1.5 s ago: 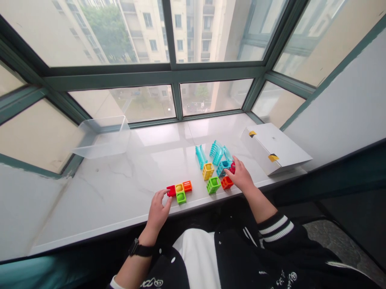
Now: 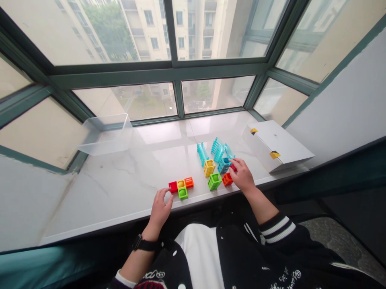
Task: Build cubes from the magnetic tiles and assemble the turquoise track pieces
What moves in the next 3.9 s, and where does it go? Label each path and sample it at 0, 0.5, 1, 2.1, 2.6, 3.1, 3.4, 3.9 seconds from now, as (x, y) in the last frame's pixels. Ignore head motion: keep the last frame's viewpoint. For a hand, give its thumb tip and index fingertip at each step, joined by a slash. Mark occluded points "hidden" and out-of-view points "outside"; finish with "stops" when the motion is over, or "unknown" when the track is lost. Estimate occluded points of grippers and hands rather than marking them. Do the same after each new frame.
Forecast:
red cube block: (173, 187) (173, 187) (173, 186) (164, 188) (170, 188) (180, 188) (185, 189) (188, 190)
left hand: (171, 195)/(171, 189) (172, 196)/(172, 187) (172, 193)/(173, 189) (160, 190)/(160, 190) (166, 190)/(168, 190) (176, 193)/(176, 191) (181, 195)/(180, 186) (187, 195)/(185, 185)
right hand: (231, 168)/(228, 160) (210, 179)/(202, 173) (184, 196)/(179, 188) (185, 196)/(178, 187) (181, 195)/(176, 178) (186, 193)/(181, 183) (192, 193)/(186, 184) (193, 197)/(190, 181)

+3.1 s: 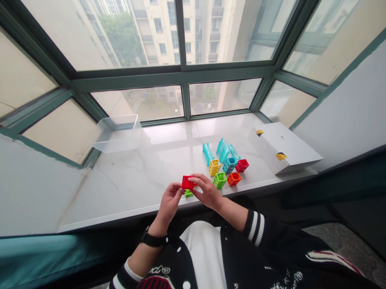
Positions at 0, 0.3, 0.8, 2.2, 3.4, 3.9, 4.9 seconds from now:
red cube block: (188, 182) (193, 183) (195, 184) (256, 163) (245, 160) stops
left hand: (183, 188)/(182, 187) (188, 190)/(186, 182) (194, 191)/(191, 181) (196, 186)/(196, 176) (190, 190)/(192, 182) stops
right hand: (192, 189)/(188, 180) (198, 189)/(193, 180) (199, 193)/(197, 177) (249, 167)/(257, 158) (240, 165)/(244, 159) (240, 165)/(244, 163) (240, 165)/(244, 162)

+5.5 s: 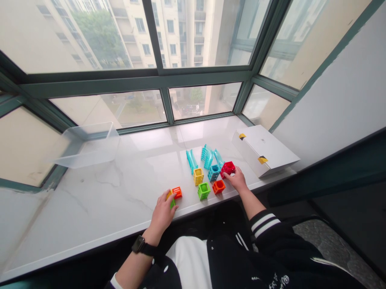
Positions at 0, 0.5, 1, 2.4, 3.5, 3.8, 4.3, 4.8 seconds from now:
orange cube block: (177, 193) (177, 193) (177, 193) (173, 198) (174, 201) (174, 203) (179, 204) (178, 198)
yellow cube block: (170, 193) (170, 193) (170, 193) (165, 199) hidden hidden hidden (163, 198)
green cube block: (173, 203) (173, 203) (173, 203) (166, 209) stops
right hand: (225, 173)/(229, 169) (224, 174)/(229, 168) (234, 184)/(236, 174) (176, 202)/(173, 194) (180, 207)/(178, 198) (181, 210)/(175, 201) (182, 209)/(179, 197) (180, 210)/(180, 189)

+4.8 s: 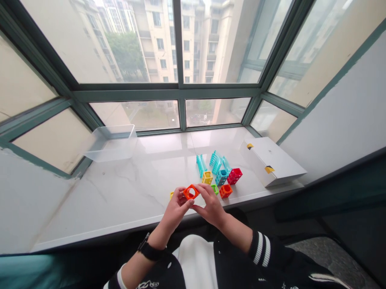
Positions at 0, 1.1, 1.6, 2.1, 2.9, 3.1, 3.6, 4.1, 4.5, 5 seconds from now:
orange cube block: (191, 193) (234, 180) (233, 184) (229, 187) stops
left hand: (193, 199)/(188, 191) (174, 207)/(176, 192) (176, 207)/(178, 198) (175, 206)/(178, 198) (175, 207)/(177, 198) (175, 207)/(178, 198) (175, 206)/(177, 198) (176, 206)/(177, 198) (178, 205)/(178, 197) (177, 211)/(178, 197)
right hand: (192, 203)/(194, 184) (228, 185)/(236, 173) (228, 189)/(233, 179) (226, 191)/(230, 182) (225, 192)/(229, 181) (225, 192)/(230, 181) (225, 191)/(230, 181) (231, 194)/(238, 178) (213, 199)/(206, 195) (185, 214)/(180, 206)

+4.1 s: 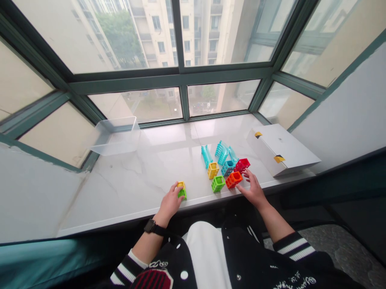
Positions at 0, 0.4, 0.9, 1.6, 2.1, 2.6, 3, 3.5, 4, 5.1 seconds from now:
yellow cube block: (182, 185) (181, 186) (180, 187) (179, 191) (173, 190) (190, 187) (189, 188) (193, 186) (197, 184) (226, 166)
green cube block: (182, 193) (184, 193) (184, 195) (192, 190) stops
left hand: (182, 197)/(184, 189) (184, 196)/(184, 188) (184, 201)/(184, 188) (180, 199)/(180, 193) (172, 191)/(171, 192) (188, 191)/(185, 187) (189, 193)/(186, 183) (192, 193)/(188, 182) (198, 191)/(192, 183) (213, 173)/(210, 162)
right hand: (238, 185)/(245, 169) (220, 192)/(213, 187) (192, 204)/(186, 197) (197, 201)/(195, 191) (196, 199)/(192, 188) (190, 195)/(190, 181) (192, 195)/(191, 178) (198, 191)/(194, 176) (197, 192)/(196, 173) (223, 171)/(225, 159)

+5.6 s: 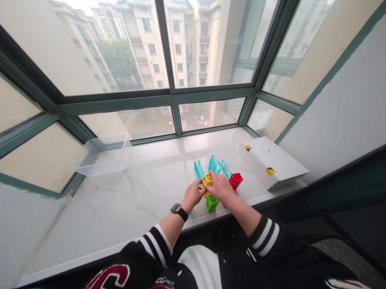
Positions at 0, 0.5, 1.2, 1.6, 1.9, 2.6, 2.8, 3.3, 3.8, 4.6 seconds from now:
green cube block: (187, 209) (187, 209) (187, 209) (187, 209) (187, 209) (187, 209) (187, 209) (186, 208) (180, 206) (177, 210)
left hand: (207, 188)/(206, 183) (206, 189)/(206, 182) (205, 190)/(206, 183) (205, 190)/(206, 183) (205, 190)/(205, 183) (185, 206)/(182, 195) (186, 213)/(181, 200) (184, 212)/(185, 202) (181, 210)/(180, 199) (175, 210)/(178, 199)
right hand: (207, 185)/(209, 173) (207, 186)/(206, 173) (207, 187)/(206, 174) (206, 188)/(207, 174) (206, 187)/(206, 174) (206, 187)/(206, 174) (206, 187)/(206, 174) (206, 187)/(207, 173) (205, 187)/(206, 171) (184, 221)/(181, 203)

